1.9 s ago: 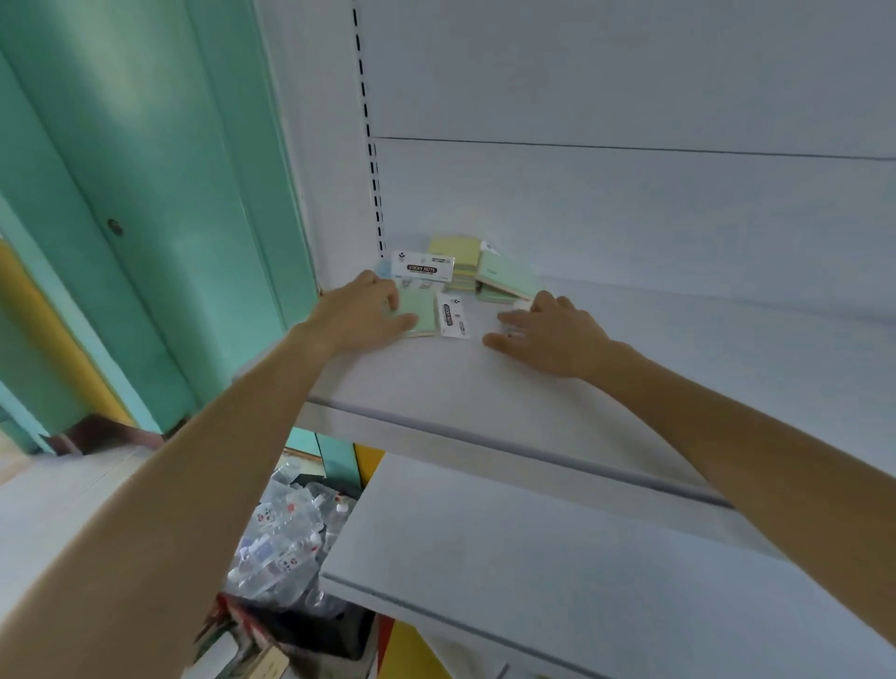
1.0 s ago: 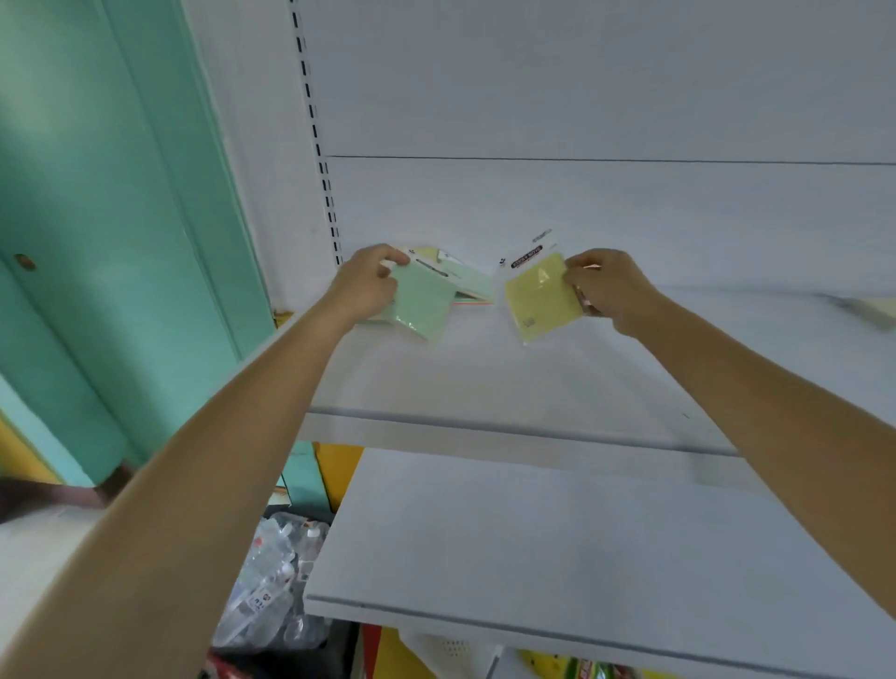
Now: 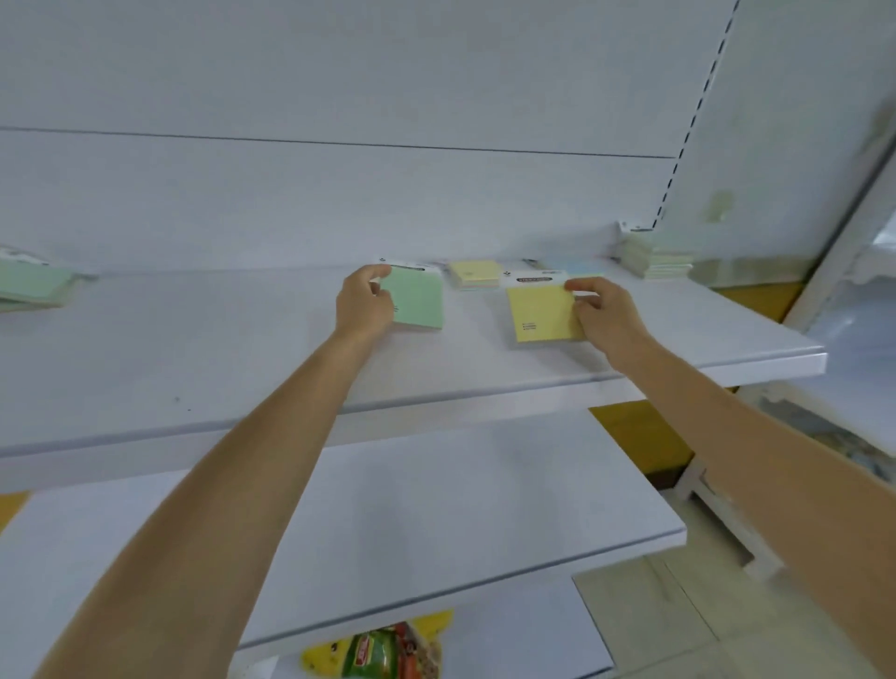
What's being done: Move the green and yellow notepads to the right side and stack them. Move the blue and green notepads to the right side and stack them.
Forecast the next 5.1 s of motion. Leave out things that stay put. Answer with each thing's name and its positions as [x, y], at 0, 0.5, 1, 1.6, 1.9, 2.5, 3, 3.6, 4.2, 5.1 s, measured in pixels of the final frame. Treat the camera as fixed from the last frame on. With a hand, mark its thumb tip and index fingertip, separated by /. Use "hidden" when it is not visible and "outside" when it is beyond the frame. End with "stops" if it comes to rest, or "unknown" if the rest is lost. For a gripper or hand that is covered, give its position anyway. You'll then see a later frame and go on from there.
green sticky note pad: [413, 297] [384, 252] [407, 242] [608, 227] [651, 221] [671, 235] [657, 235] stops
yellow sticky note pad: [545, 312] [483, 251] [477, 262] stops
green sticky note pad: [31, 281] [31, 281] [31, 281] [31, 281] [31, 281] [31, 281] [31, 281] [31, 281] [31, 281] [49, 278]
left hand: [377, 291]/[384, 267] [352, 249]/[357, 228] [378, 237]/[382, 217] [588, 225]/[587, 206] [635, 219]/[632, 201] [676, 243]/[660, 234] [643, 246]/[628, 226] [334, 298]/[316, 273] outside outside
right hand: [588, 301]/[565, 284] [519, 241]/[499, 231] [505, 252]/[496, 246] [668, 300]/[667, 279] [676, 301]/[672, 287] [675, 300]/[672, 287] [681, 298]/[680, 281] [387, 341]/[383, 318] [9, 332]/[17, 312] [48, 274]/[65, 251]

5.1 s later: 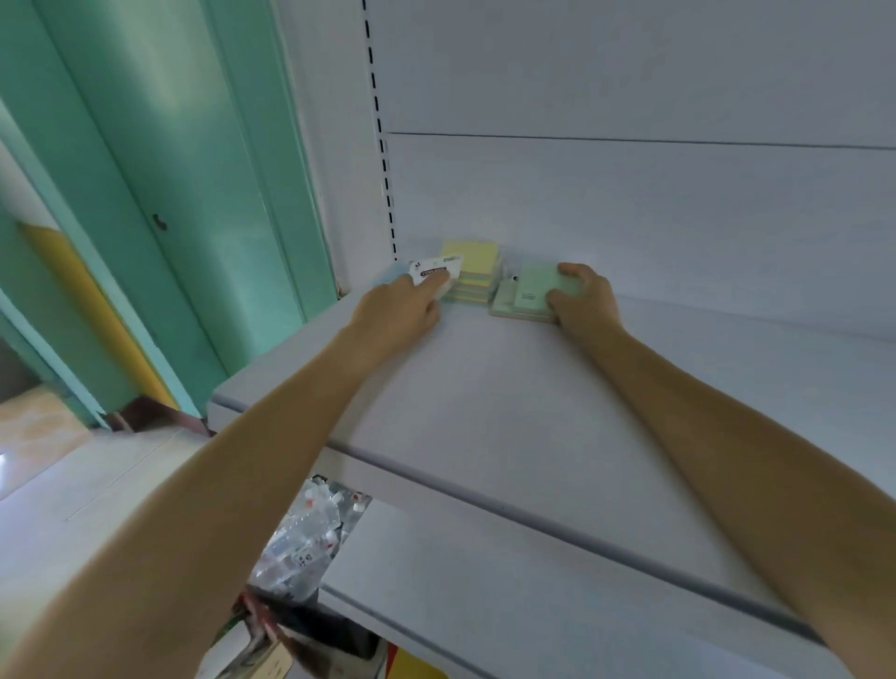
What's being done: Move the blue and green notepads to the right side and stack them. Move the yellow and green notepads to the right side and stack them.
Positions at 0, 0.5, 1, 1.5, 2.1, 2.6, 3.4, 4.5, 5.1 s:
blue sticky note pad: [427, 279] [457, 289] [533, 302] outside outside outside outside hidden hidden
green sticky note pad: [540, 290] [535, 277] [645, 290] outside outside outside outside stops
left hand: [429, 297]/[442, 264] [428, 286]/[439, 261] [503, 303]/[511, 263] [888, 349]/outside outside outside outside outside [694, 425]/[646, 375]
right hand: [551, 290]/[561, 265] [567, 293]/[563, 255] [684, 313]/[676, 262] outside outside unknown

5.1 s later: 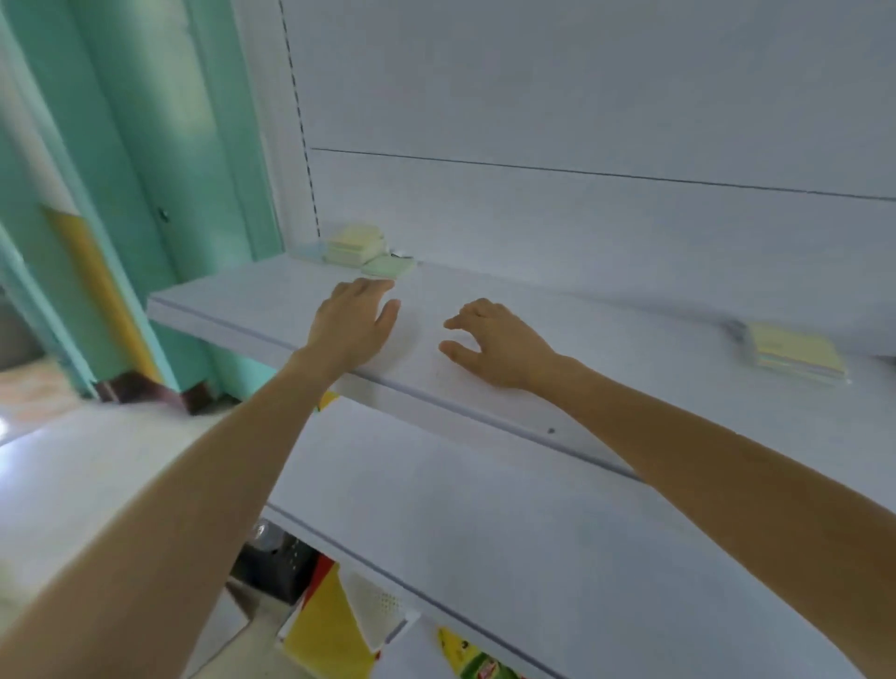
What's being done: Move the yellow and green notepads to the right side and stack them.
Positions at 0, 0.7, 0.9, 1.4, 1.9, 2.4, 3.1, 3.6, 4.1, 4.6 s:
yellow sticky note pad: [356, 237] [356, 237] [358, 232] [358, 230] [431, 237] [676, 288] [799, 335] stops
green sticky note pad: [389, 266] [389, 266] [388, 264] [412, 265] [491, 271] [802, 362] outside outside outside outside
left hand: [392, 299]/[386, 279] [324, 242]/[332, 227] [349, 229]/[346, 222] [348, 238]/[353, 219] [413, 238]/[428, 223] [649, 291]/[666, 268] [784, 329]/[775, 309] outside outside outside
right hand: [443, 343]/[446, 321] [375, 267]/[404, 261] [376, 269]/[399, 258] [419, 270]/[425, 253] [513, 284]/[515, 260] [853, 398]/[847, 351] outside outside outside outside

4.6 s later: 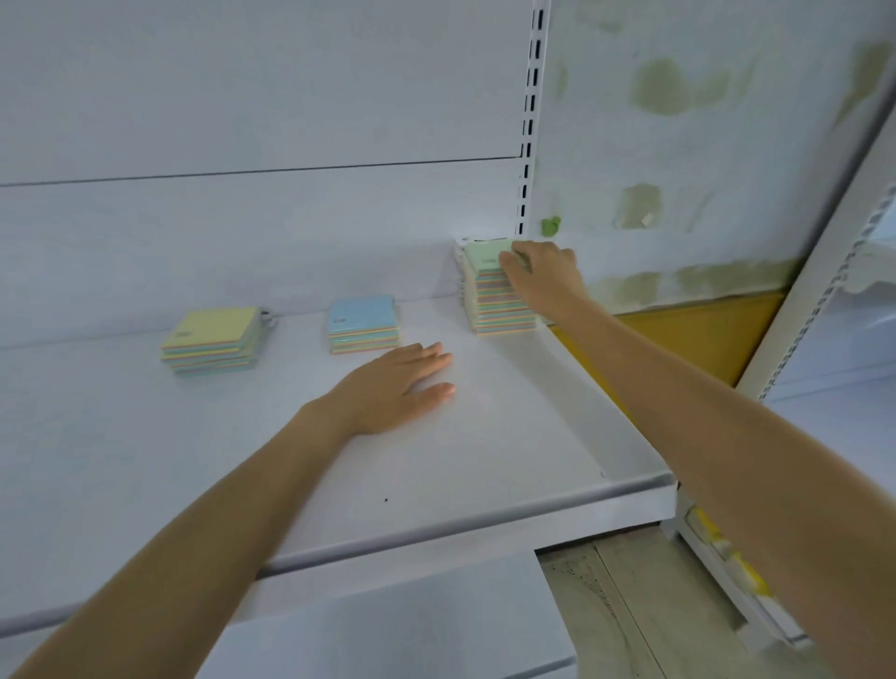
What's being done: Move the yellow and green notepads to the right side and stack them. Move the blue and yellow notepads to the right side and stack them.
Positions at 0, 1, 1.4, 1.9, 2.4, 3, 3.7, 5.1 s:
yellow sticky note pad: outside outside outside outside outside outside outside [421, 274]
blue sticky note pad: outside outside outside hidden hidden outside outside [368, 306]
left hand: [449, 388]/[451, 350] outside outside outside outside outside outside [341, 306]/[333, 286]
right hand: [510, 253]/[516, 277] outside outside outside outside outside outside [457, 298]/[448, 257]

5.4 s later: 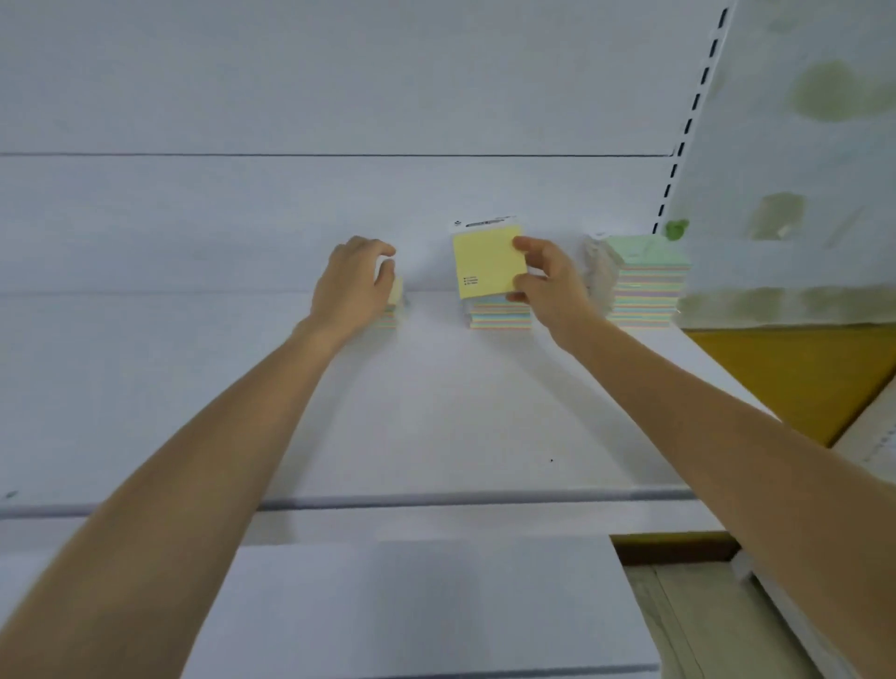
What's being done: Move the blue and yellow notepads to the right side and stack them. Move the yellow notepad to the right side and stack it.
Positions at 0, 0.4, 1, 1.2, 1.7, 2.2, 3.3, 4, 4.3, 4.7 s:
yellow sticky note pad: [489, 260] [378, 270] [352, 282] stops
yellow sticky note pad: outside outside outside outside outside outside outside [165, 284] [337, 285] [452, 243]
yellow sticky note pad: outside outside outside outside outside outside outside [53, 269] [219, 269] [329, 235]
left hand: [386, 263]/[389, 253] [297, 329]/[289, 317] [300, 328]/[291, 317] [290, 324]/[285, 317] [28, 266]/[37, 251] outside outside [0, 274]/[11, 241] [176, 273]/[178, 239] [300, 241]/[299, 216]
right hand: [524, 285]/[514, 246] [402, 277]/[403, 250] [325, 297]/[330, 284] [289, 337]/[293, 324] [92, 328]/[87, 299] outside outside [170, 316]/[179, 277] [355, 323]/[360, 276] [468, 279]/[474, 239]

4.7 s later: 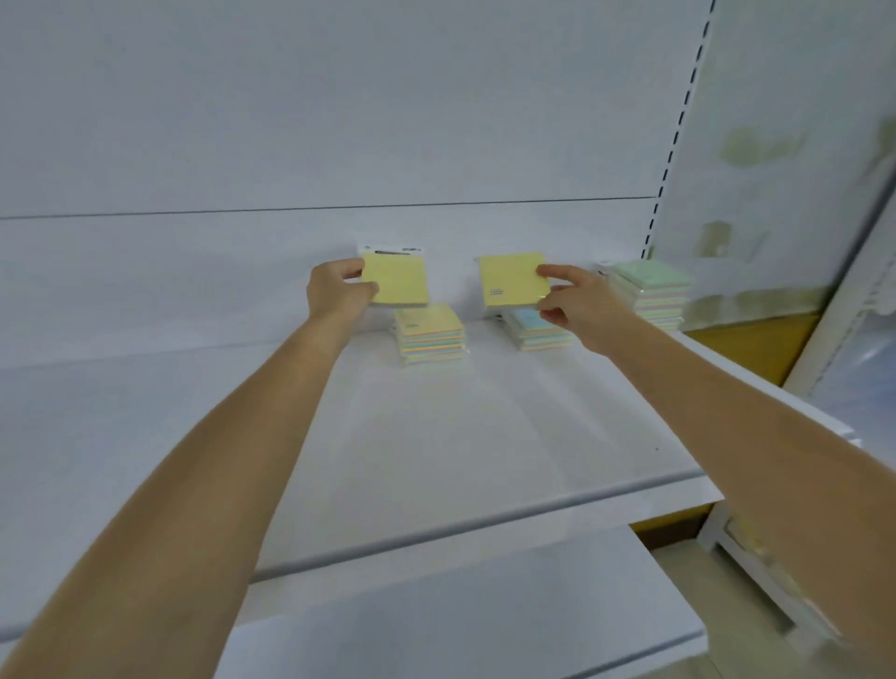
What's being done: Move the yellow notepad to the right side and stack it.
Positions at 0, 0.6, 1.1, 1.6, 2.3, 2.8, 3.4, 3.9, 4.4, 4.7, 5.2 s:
yellow sticky note pad: [514, 279] [432, 290] [424, 299] stops
yellow sticky note pad: [395, 279] [426, 319] [428, 319] hidden hidden hidden hidden hidden hidden hidden hidden
left hand: [375, 286]/[365, 263] [397, 312]/[391, 308] [407, 304]/[395, 297] [426, 330]/[405, 301] [434, 342]/[405, 299] [433, 356]/[401, 316] [425, 343]/[414, 325] [417, 323]/[409, 306] [419, 344]/[410, 318] [421, 349]/[406, 335] [418, 348]/[412, 326]
right hand: [538, 308]/[532, 274] [458, 298]/[449, 275] [439, 308]/[441, 290] [441, 323]/[448, 294] [442, 351]/[453, 296] [449, 356]/[465, 304] [446, 344]/[446, 327] [458, 319]/[458, 300] [459, 339]/[451, 324] [455, 340]/[462, 315] [457, 342]/[445, 325]

